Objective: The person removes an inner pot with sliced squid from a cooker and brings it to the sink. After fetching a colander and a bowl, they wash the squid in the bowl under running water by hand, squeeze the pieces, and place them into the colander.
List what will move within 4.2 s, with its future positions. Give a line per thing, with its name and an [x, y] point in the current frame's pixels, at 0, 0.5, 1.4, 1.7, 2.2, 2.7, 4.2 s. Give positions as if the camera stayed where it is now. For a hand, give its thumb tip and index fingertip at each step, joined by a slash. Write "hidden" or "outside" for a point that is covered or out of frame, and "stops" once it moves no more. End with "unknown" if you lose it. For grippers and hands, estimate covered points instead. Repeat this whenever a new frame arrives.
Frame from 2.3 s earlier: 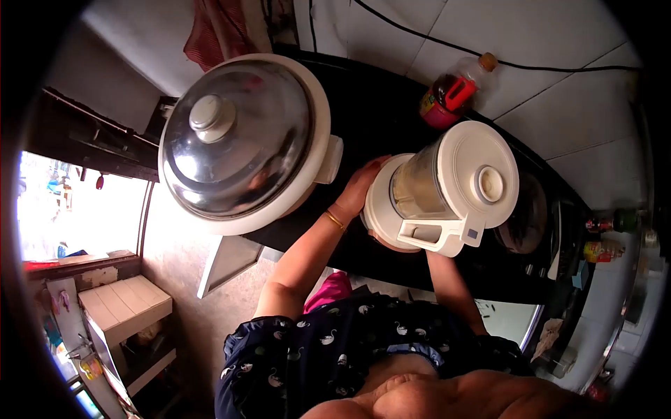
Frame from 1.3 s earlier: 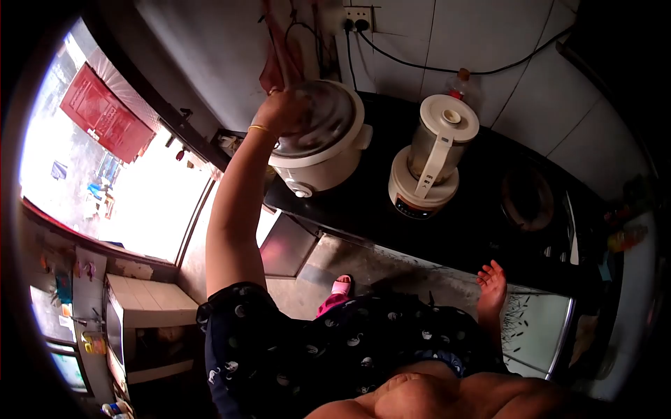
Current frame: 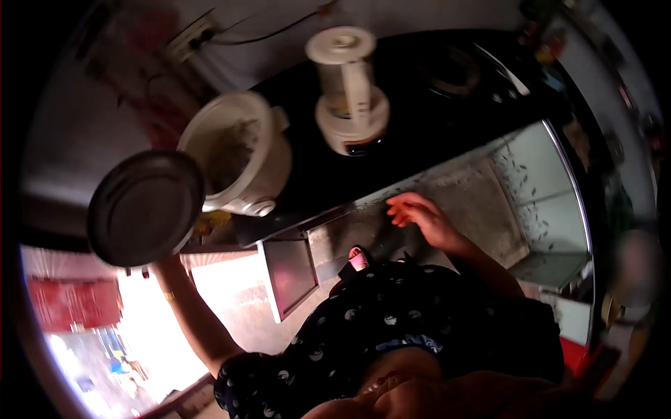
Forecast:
glass cooker lid with steel rim: [146, 207] [503, 199] [442, 139] [430, 122] [428, 116] stops
white ceramic inner pot: [224, 149] [224, 149] [224, 149] [224, 149] [224, 149] [224, 149] [156, 152]
sliced squid strips: [231, 155] [231, 155] [231, 155] [231, 155] [231, 155] [231, 155] [173, 151]
left hand: [133, 209]/[128, 196] [494, 211]/[491, 196] [327, 251]/[332, 242] [281, 254]/[288, 247] [197, 226]/[202, 216] [163, 212]/[166, 202] [126, 194]/[126, 185]
right hand: [406, 205]/[391, 203] [504, 242]/[487, 239] [469, 165]/[483, 152] [451, 148]/[466, 141] [457, 153]/[456, 152] [456, 169]/[447, 167] [194, 120]/[199, 93]

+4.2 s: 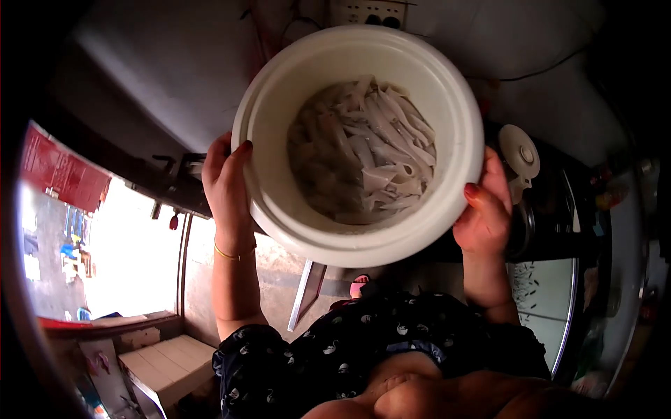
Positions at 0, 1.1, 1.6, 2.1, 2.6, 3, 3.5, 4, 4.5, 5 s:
white ceramic inner pot: [358, 145] outside outside outside outside outside outside stops
sliced squid strips: [362, 152] outside outside outside outside outside outside outside outside outside
left hand: [242, 146]/[244, 132] outside outside outside outside outside outside stops
right hand: [475, 183]/[468, 140] outside/[304, 415] outside outside outside outside outside outside outside outside

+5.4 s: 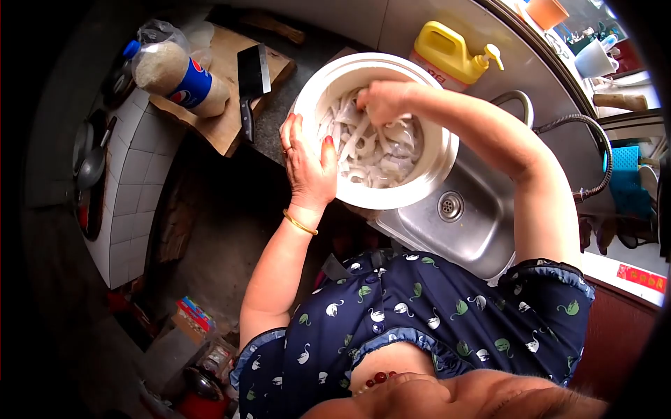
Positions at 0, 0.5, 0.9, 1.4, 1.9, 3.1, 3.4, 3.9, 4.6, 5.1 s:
sliced squid strips: [372, 145] [365, 138] [373, 147] [368, 150] [374, 145] [369, 148] [365, 130] [371, 150] [374, 144] [380, 149]
right hand: [377, 120]/[365, 112] [365, 172]/[372, 173] [354, 141]/[346, 135] [357, 174]/[362, 175] [348, 118]/[341, 106] [368, 149]/[369, 140] [356, 179]/[349, 175] [351, 155]/[357, 148] [356, 124]/[344, 110] [380, 142]/[363, 137]

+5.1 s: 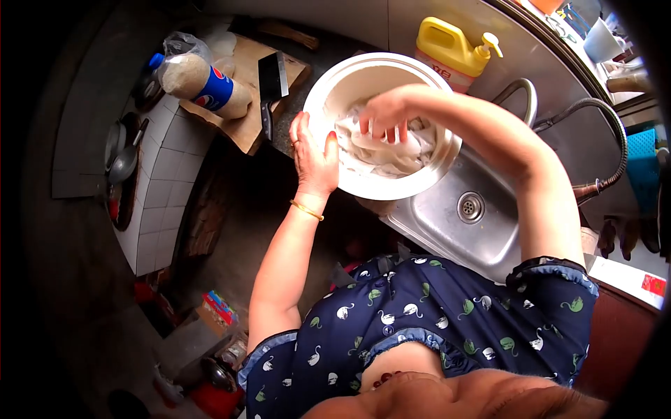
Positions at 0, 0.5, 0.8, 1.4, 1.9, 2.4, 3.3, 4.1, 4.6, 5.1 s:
sliced squid strips: [385, 144] [373, 134] stops
white plastic colander: [114, 144] [114, 144] [114, 144] [114, 144] [114, 144] [112, 139] [115, 137] [86, 122] [197, 235] [374, 269]
left hand: [332, 135]/[306, 113] [276, 203]/[261, 177] [206, 248]/[201, 236] [138, 229]/[138, 221] [107, 171]/[105, 167] [116, 146]/[117, 142] [111, 136]/[111, 136] [85, 126]/[84, 124] [154, 237]/[151, 243] [273, 277]/[286, 296]
right hand: [382, 136]/[369, 133] [390, 126]/[387, 120] [363, 130]/[366, 117] [169, 181]/[169, 172] [146, 142]/[146, 137] [135, 151]/[135, 145] [139, 185]/[140, 178] [180, 243]/[186, 237] [265, 346]/[280, 343] [376, 330]/[399, 320]

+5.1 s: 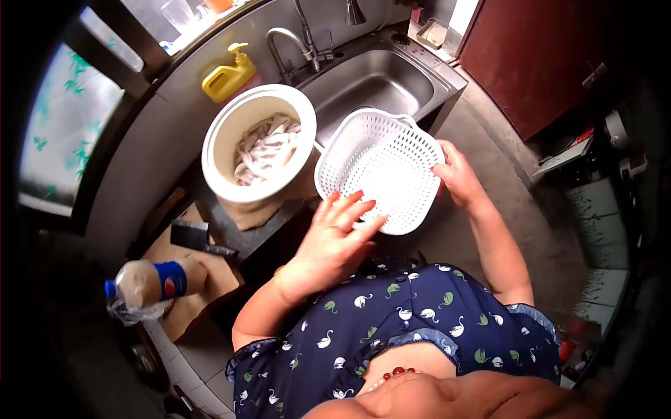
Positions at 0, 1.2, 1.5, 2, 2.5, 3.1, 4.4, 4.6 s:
white ceramic inner pot: [259, 144] [257, 157] [268, 142] [313, 139] [341, 129] [342, 126] stops
sliced squid strips: [266, 150] [264, 155] [273, 144] [316, 142] [344, 131] [349, 127] [354, 124] [355, 124]
white plastic colander: [380, 171] [362, 127] [364, 120] stops
left hand: [360, 245]/[376, 220] [218, 186]/[214, 182] [225, 180]/[216, 175] [289, 160]/[268, 155] [335, 128]/[315, 123] [347, 114]/[329, 107] [358, 103]/[339, 97] [358, 103]/[340, 97]
right hand: [435, 165]/[428, 147] [371, 114]/[368, 105] [318, 111]/[308, 114] [349, 116]/[337, 114] [365, 123]/[354, 122] [365, 129]/[354, 125] [365, 130]/[353, 130] [365, 133]/[353, 132]

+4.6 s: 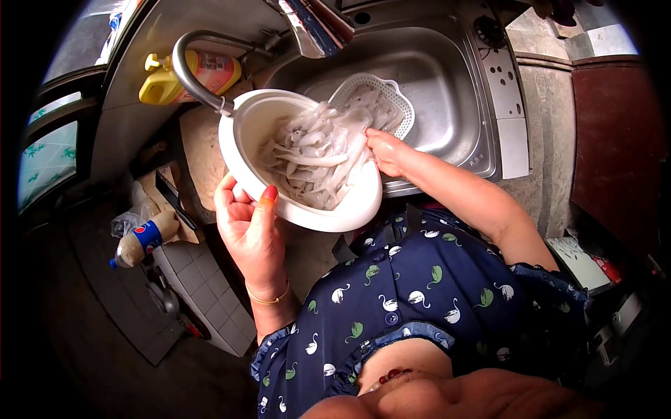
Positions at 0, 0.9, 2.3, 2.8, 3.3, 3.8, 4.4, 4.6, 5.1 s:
white ceramic inner pot: [300, 161] [304, 163] [314, 153] [317, 148] [318, 147] [319, 148] [325, 145] stops
sliced squid strips: [322, 150] [322, 154] [330, 150] [344, 133] [349, 125] [356, 118] [366, 107] stops
left hand: [268, 189]/[247, 166] [273, 189]/[252, 164] [306, 178]/[268, 136] [314, 169]/[277, 124] [316, 162]/[283, 119] [317, 159]/[286, 116] [332, 155]/[302, 105] stops
right hand: [357, 141]/[342, 134] [356, 139]/[340, 139] [370, 129]/[355, 135] stops

